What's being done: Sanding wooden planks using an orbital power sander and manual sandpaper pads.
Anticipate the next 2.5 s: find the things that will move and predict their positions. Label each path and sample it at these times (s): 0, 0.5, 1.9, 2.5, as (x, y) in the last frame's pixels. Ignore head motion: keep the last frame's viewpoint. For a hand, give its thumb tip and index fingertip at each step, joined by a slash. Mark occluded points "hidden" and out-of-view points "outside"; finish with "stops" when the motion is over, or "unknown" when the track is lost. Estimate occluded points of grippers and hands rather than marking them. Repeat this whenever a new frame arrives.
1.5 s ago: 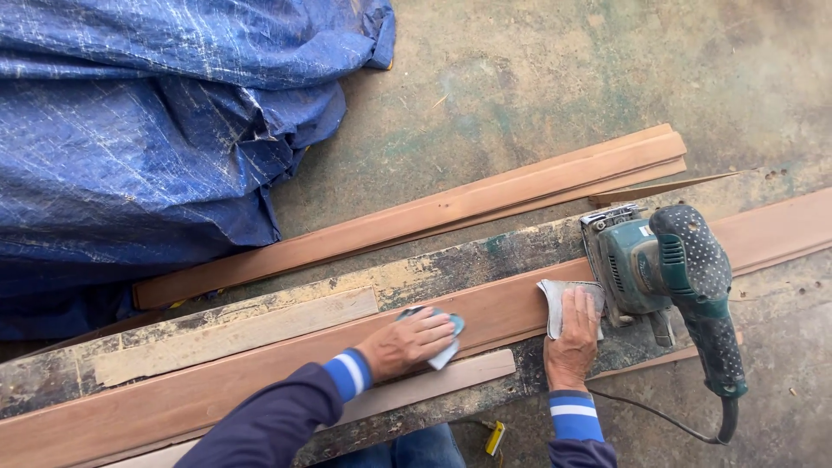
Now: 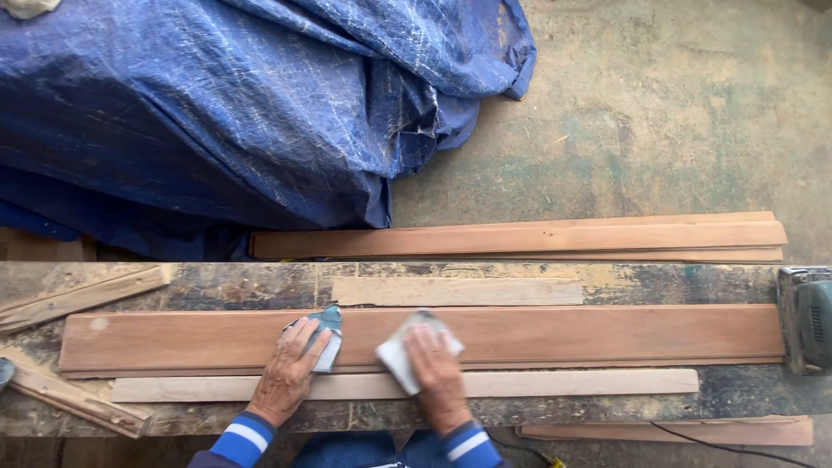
gray-white folded sandpaper pad: (416, 348) (367, 355) (500, 362) (569, 351)
left hand: (307, 358)/(326, 328) (294, 360)/(301, 341) (303, 368)/(316, 344) (303, 362)/(319, 336)
right hand: (427, 360)/(420, 333) (414, 352)/(404, 325) (478, 365)/(479, 344) (533, 353)/(550, 336)

